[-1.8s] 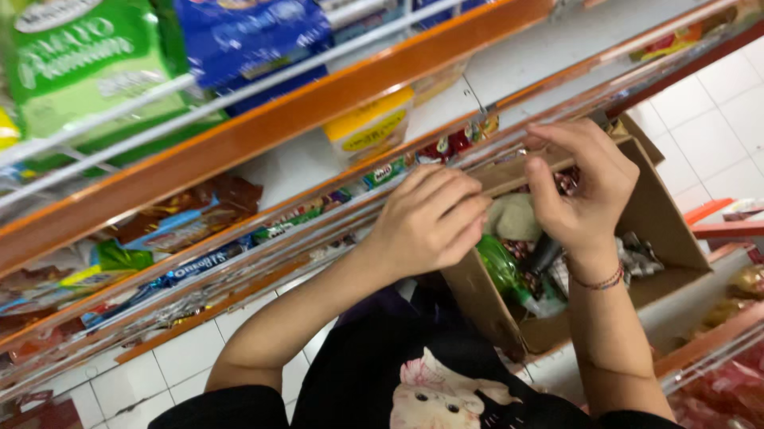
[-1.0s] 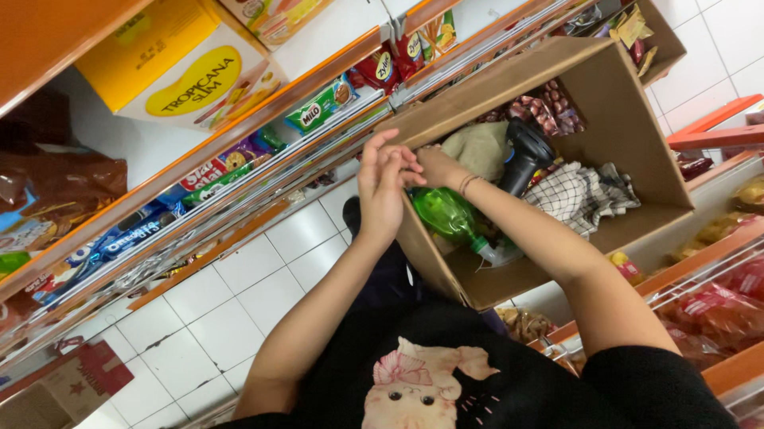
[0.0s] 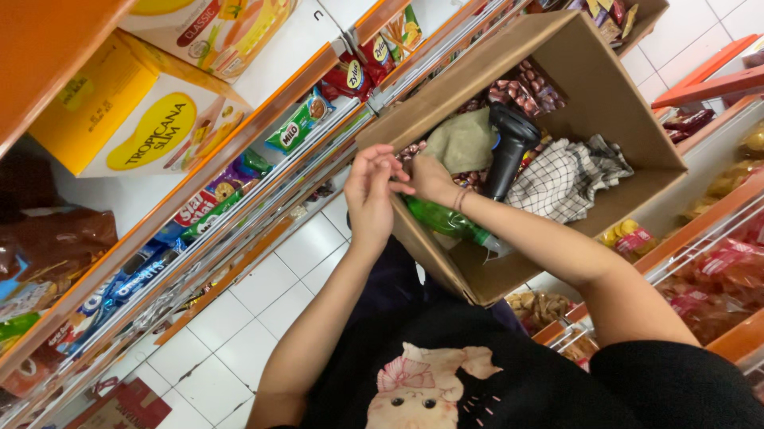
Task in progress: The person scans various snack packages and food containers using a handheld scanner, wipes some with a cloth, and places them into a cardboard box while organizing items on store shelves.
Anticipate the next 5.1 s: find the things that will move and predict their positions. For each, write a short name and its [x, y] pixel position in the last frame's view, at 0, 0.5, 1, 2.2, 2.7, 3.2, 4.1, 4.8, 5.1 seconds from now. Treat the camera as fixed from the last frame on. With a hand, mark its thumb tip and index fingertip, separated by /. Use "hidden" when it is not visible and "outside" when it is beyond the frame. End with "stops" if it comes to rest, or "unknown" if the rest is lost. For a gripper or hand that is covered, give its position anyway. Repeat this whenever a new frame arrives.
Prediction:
blue Kraft cheddar cheese pack: hidden [442, 160] [416, 136] outside outside hidden hidden hidden hidden
black and white checkered cloth: [566, 179] [566, 179] [566, 179] [566, 179] [566, 179] [566, 179] [566, 179] [610, 145] [594, 143]
left hand: [385, 162]/[391, 149] [414, 174]/[411, 147] [388, 242]/[346, 165] outside [155, 266]/[75, 271] [429, 213]/[419, 183] [452, 231]/[456, 210] [551, 175]/[519, 148] [527, 172]/[517, 150]
right hand: [403, 181]/[409, 180] [482, 153]/[477, 156] [441, 178]/[465, 82] outside [162, 171]/[107, 143] [532, 147]/[531, 128] [490, 167]/[489, 141] [527, 130]/[540, 122] [529, 119]/[530, 112]

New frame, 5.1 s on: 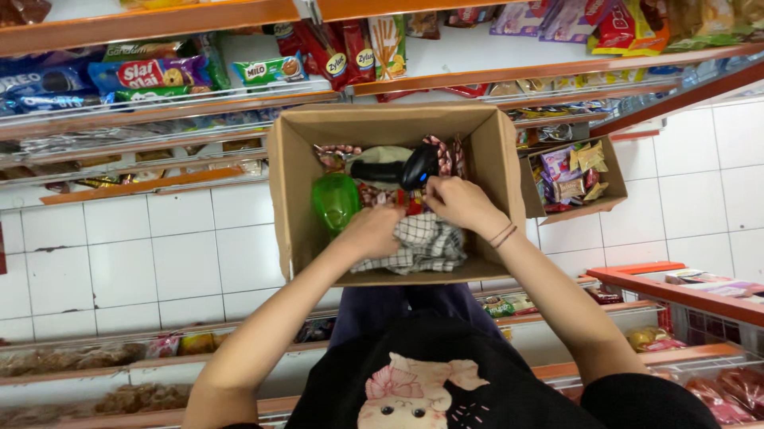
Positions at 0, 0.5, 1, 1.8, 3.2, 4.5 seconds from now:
pale green cloth: [383, 156] [383, 156] [383, 156] hidden [566, 154] [656, 205]
black and white checkered cloth: [418, 244] [357, 242] [332, 234] [357, 248] stops
Golden City chocolate ball packet: [403, 203] [396, 202] [437, 199] [511, 158] hidden [661, 107]
left hand: [392, 242]/[400, 219] [339, 221]/[338, 223] [349, 237]/[341, 218] [400, 164]/[397, 165] [644, 163]/[629, 122] [705, 221]/[710, 183]
right hand: [427, 202]/[435, 198] [428, 222]/[419, 203] [456, 205]/[450, 190] [530, 172]/[504, 151] [602, 122]/[548, 122] [677, 56]/[612, 71]

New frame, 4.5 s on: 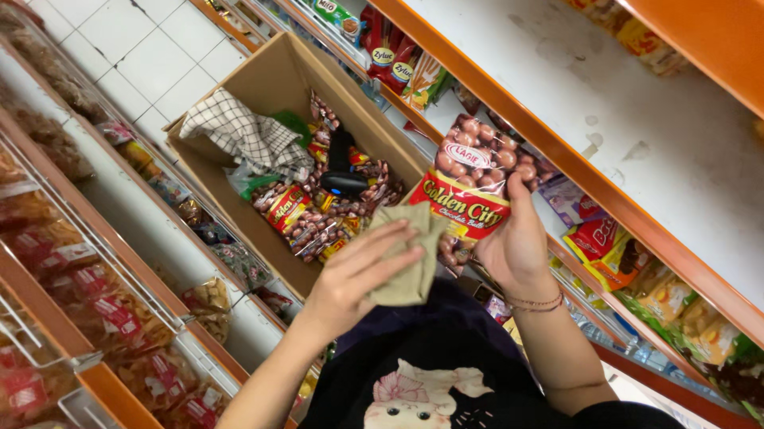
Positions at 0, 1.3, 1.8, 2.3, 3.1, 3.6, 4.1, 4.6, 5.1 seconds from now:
pale green cloth: [402, 254] [320, 226] [297, 196] stops
black and white checkered cloth: [247, 133] [247, 133] [297, 130] [274, 149] [216, 144] [244, 179] [249, 103] [287, 94] [282, 146]
Golden City chocolate ball packet: [470, 193] [420, 145] [363, 163] [312, 129] [281, 102] [233, 98] [273, 133] [320, 166] [449, 145]
left hand: [401, 278]/[419, 244] [317, 196]/[317, 168] [267, 134]/[269, 114] [273, 200]/[270, 148] [204, 156]/[182, 123] [205, 193]/[185, 171] [223, 119]/[195, 65] [273, 89]/[251, 46] [332, 131]/[338, 111]
right hand: [514, 172]/[480, 151] [440, 129]/[426, 121] [374, 148]/[371, 138] [315, 126]/[294, 116] [319, 92]/[308, 65] [229, 117]/[255, 89] [275, 144]/[286, 119] [338, 172]/[337, 153] [466, 159]/[441, 150]

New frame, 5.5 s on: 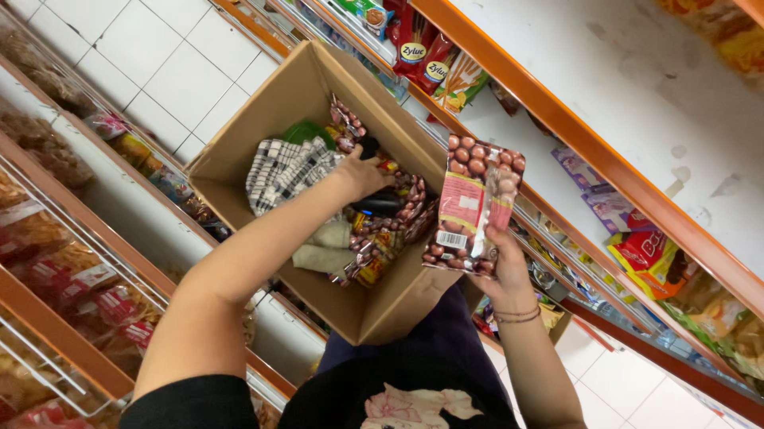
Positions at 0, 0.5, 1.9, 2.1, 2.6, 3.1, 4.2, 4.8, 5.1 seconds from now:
black handheld barcode scanner: [376, 197] [375, 194] [454, 335] [428, 306] [495, 307] [729, 370] [738, 279] [720, 290] [578, 285]
Golden City chocolate ball packet: [475, 206] [492, 202] [515, 252] [512, 306] [606, 349] outside outside [753, 244] [753, 244]
left hand: [372, 187]/[391, 184] [360, 211]/[378, 183] [459, 378]/[475, 312] [432, 370]/[460, 317] [486, 373]/[515, 326] [728, 417]/outside [736, 323]/outside [716, 335]/[762, 284] [595, 334]/[596, 285]
right hand: [489, 226]/[464, 209] [500, 227]/[489, 200] [496, 299]/[496, 278] [512, 353]/[533, 314] [601, 384]/[638, 353] outside outside [752, 318]/outside [674, 308]/[718, 290]

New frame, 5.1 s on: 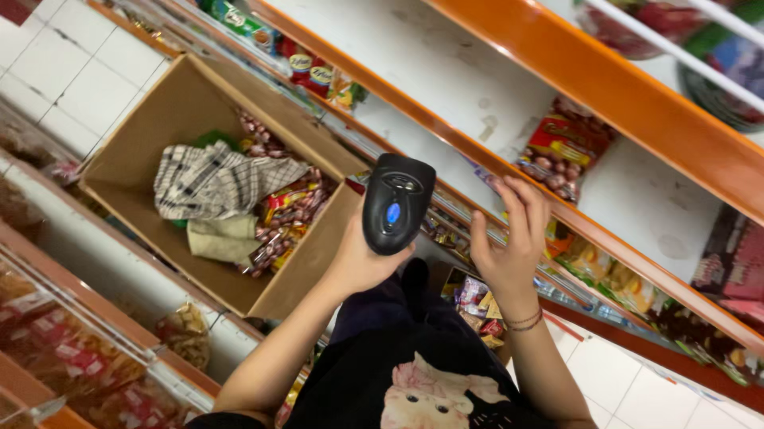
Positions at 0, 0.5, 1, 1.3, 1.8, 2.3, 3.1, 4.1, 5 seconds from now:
black handheld barcode scanner: [396, 204] [242, 193] [251, 194] [227, 181] [234, 191] [250, 236] [247, 195] [419, 282] [451, 221]
Golden City chocolate ball packet: hidden hidden [321, 216] [259, 178] [308, 147] [359, 158] [379, 169] [525, 200] [527, 220]
left hand: [413, 243]/[402, 197] [268, 217]/[258, 204] [269, 216]/[266, 203] [242, 211]/[245, 185] [254, 225]/[258, 194] [259, 263]/[259, 225] [288, 222]/[278, 201] [418, 309]/[438, 271] [461, 284]/[501, 222]
right hand: [479, 210]/[496, 183] [304, 200]/[304, 201] [307, 194]/[311, 193] [274, 180]/[261, 176] [283, 176]/[292, 140] [330, 170]/[336, 144] [345, 183]/[353, 158] [495, 210]/[511, 187] [523, 251]/[568, 198]

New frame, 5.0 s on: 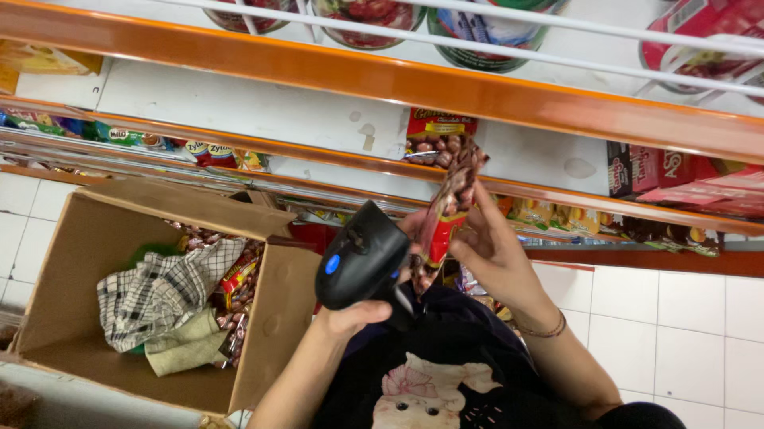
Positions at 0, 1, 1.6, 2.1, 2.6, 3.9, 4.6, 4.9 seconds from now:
black handheld barcode scanner: [363, 257] [381, 184] [337, 199] [199, 274] hidden [89, 359] [89, 359] hidden
pale green cloth: [186, 344] [186, 344] [186, 344] [186, 344] [186, 344] [186, 344] [113, 297] [174, 299]
Golden City chocolate ball packet: [448, 214] [443, 154] [445, 133] [445, 133] [445, 133] hidden hidden hidden
Golden City chocolate ball packet: [239, 276] [239, 276] [239, 276] [239, 276] [239, 276] [253, 244] [229, 250] [220, 247]
left hand: [391, 313]/[410, 236] [414, 225]/[405, 193] [384, 229]/[369, 217] [252, 285]/[224, 269] [257, 270]/[252, 251] [202, 299]/[200, 296] [138, 323]/[115, 308] [230, 309]/[172, 277]
right hand: [451, 247]/[468, 182] [459, 173]/[477, 151] [465, 188]/[478, 182] [301, 232]/[294, 226] [247, 246]/[237, 240] [249, 239]/[256, 237] [243, 215]/[229, 210] [220, 248]/[195, 250]

